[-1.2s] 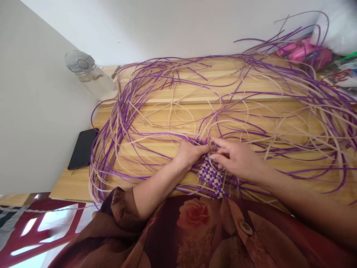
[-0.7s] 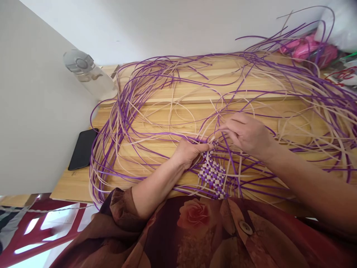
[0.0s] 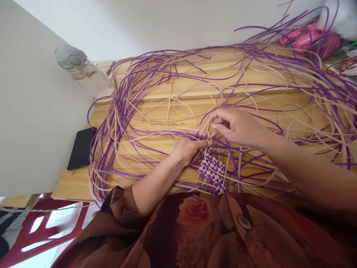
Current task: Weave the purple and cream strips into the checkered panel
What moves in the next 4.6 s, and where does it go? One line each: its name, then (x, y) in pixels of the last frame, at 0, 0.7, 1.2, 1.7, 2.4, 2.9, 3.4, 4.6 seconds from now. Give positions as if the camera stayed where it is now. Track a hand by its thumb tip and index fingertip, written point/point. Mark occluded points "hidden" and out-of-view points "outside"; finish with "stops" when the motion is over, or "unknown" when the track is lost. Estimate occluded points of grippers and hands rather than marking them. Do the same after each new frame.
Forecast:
long cream strip: (210, 128) (213, 136) (208, 146) (209, 149) (210, 146) (240, 142) hidden (228, 118)
right hand: (216, 125)/(209, 123) (224, 141)/(215, 137) (210, 140)/(214, 141) (212, 142)/(212, 142) (213, 159)/(207, 160) (214, 136)/(213, 138) unknown

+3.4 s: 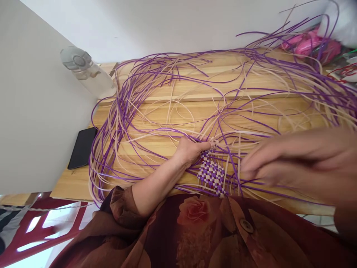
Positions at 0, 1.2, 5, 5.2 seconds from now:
long cream strip: hidden (230, 121) (203, 131) (200, 133)
left hand: (219, 145)/(210, 141) (219, 145)/(211, 141) (218, 141)/(212, 134) (217, 140)/(212, 136)

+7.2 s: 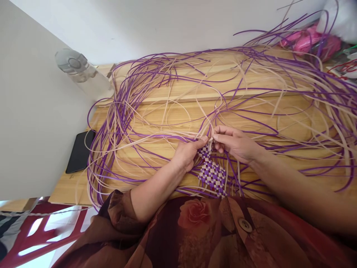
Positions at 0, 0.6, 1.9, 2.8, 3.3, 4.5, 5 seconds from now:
long cream strip: (211, 127) (210, 134) (214, 139) (209, 146) (218, 114) (196, 133) (193, 136)
left hand: (212, 137)/(207, 138) (212, 138)/(205, 139) (214, 143)/(209, 145) (215, 143)/(208, 145) (213, 139)/(207, 142) (215, 145)/(212, 140) (213, 143)/(211, 137)
right hand: (211, 137)/(216, 139) (210, 151)/(211, 147) (211, 156)/(211, 157) (208, 135)/(211, 139) (219, 88)/(222, 99) (202, 135)/(206, 133) (201, 135)/(203, 139)

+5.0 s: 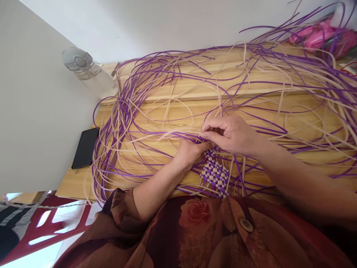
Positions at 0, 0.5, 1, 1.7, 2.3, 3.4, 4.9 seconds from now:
long cream strip: (196, 135) (183, 134) (187, 133) hidden hidden hidden hidden
long cream strip: hidden hidden (216, 119) (229, 118) (227, 116) (220, 122) hidden
right hand: (204, 134)/(206, 138) (190, 135)/(192, 140) (215, 132)/(220, 139) (218, 128)/(221, 133) (221, 139)/(221, 139) (226, 135)/(220, 135) (228, 134)/(223, 132)

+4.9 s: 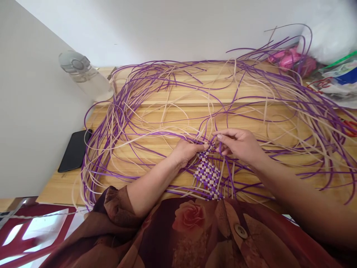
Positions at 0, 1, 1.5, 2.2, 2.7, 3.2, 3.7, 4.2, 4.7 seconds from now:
long purple strip: (220, 145) (216, 143) (211, 139) (213, 141) (216, 143) (216, 147) (217, 146) (221, 137) (225, 126)
right hand: (217, 137)/(212, 135) (217, 152)/(217, 147) (209, 148)/(207, 140) (210, 145)/(207, 136) (221, 144)/(210, 144) (209, 142)/(210, 143) (207, 141)/(212, 145) unknown

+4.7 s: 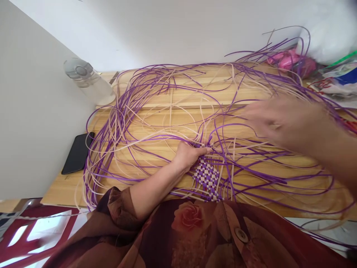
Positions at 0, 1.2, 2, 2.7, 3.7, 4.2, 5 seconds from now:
long purple strip: (223, 127) (212, 139) (210, 143) (212, 139) (220, 132) (219, 130) (217, 126)
left hand: (214, 149)/(209, 144) (214, 149)/(207, 142) (214, 145)/(208, 145) (218, 142)/(212, 139) (219, 147)/(212, 144) (216, 144)/(210, 142) (216, 144)/(210, 143)
right hand: (239, 132)/(225, 130) (221, 142)/(215, 142) (212, 149)/(210, 148) (213, 157)/(214, 141) (226, 114)/(225, 120) unknown

